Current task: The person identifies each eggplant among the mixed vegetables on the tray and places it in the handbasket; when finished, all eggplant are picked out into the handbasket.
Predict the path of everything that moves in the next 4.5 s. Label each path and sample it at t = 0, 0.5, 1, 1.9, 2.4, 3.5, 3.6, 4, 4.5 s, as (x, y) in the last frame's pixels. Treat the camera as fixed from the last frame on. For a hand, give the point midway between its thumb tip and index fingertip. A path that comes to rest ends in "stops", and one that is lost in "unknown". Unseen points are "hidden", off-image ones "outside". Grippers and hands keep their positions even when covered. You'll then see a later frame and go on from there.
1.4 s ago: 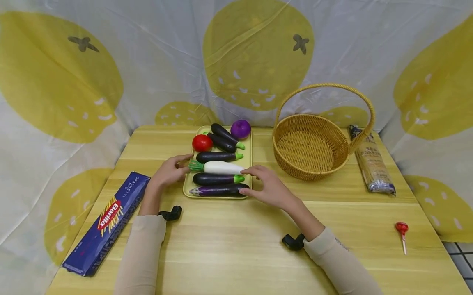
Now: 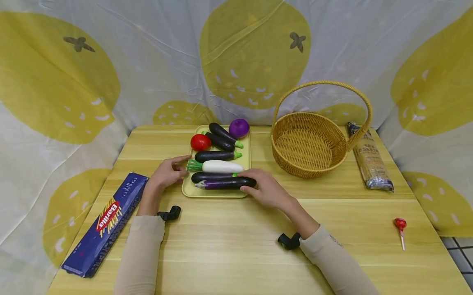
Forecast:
slender purple eggplant with pale stem: (226, 183) (250, 167) (286, 146) (305, 133) stops
right hand: (234, 183) (260, 169) (295, 149) (312, 135) (309, 135) (281, 151) (274, 153) (249, 163) (238, 171)

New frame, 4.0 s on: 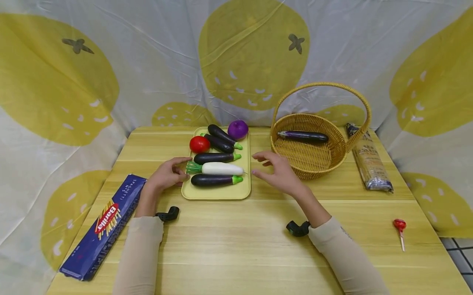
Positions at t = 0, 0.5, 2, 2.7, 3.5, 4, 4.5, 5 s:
dark eggplant with green stem: (216, 180) (216, 180) (215, 190) (229, 173) (280, 151) (298, 146) (301, 143) (302, 142)
right hand: (248, 165) (237, 172) (216, 189) (231, 175) (280, 153) (300, 148) (301, 143) (301, 142)

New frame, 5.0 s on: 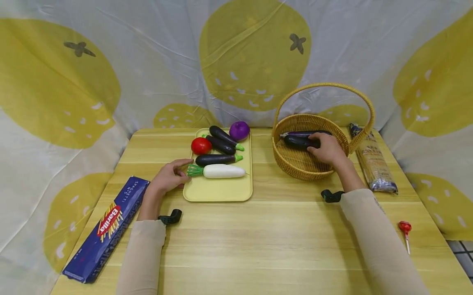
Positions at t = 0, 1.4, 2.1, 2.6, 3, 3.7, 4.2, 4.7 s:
dark eggplant with green stem: (218, 160) (218, 160) (218, 160) (218, 159) (219, 160) (221, 156) (235, 152) (262, 148)
right hand: (304, 142) (242, 160) (231, 156) (225, 157) (224, 159) (228, 155) (244, 151) (273, 149)

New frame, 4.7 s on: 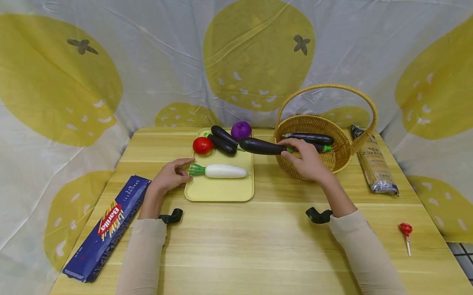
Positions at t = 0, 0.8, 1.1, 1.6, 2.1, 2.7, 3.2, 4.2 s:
dark eggplant with green stem: (265, 147) (302, 147) (303, 151) stops
right hand: (275, 149) (311, 151) (311, 153) (310, 154) (306, 148) (275, 146) (243, 150) (225, 149)

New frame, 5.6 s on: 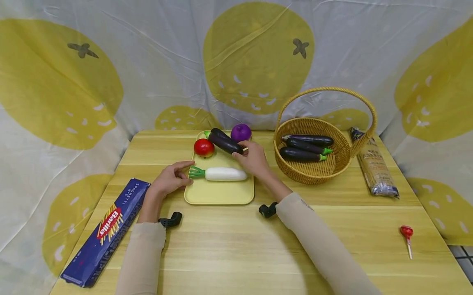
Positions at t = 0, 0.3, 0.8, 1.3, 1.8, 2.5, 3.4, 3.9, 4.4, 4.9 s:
dark eggplant with green stem: (225, 143) (233, 145) (265, 146) (296, 151) (306, 158) (305, 167) stops
dark eggplant with green stem: (219, 133) (219, 133) (219, 133) (219, 133) (219, 133) (219, 133) (219, 133) (219, 133) (219, 133) (226, 140)
right hand: (230, 149) (243, 149) (277, 150) (309, 154) (317, 160) (314, 165) (274, 150) (243, 147) (233, 148) (231, 148)

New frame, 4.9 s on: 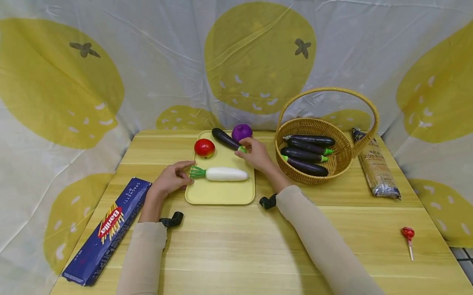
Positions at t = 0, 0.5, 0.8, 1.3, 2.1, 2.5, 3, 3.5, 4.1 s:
dark eggplant with green stem: (228, 140) (227, 140) (228, 141) (227, 142) (234, 144) (252, 146) (286, 142) (307, 139) (309, 135)
right hand: (232, 148) (231, 147) (231, 147) (233, 149) (244, 149) (262, 149) (298, 147) (318, 145) (318, 139)

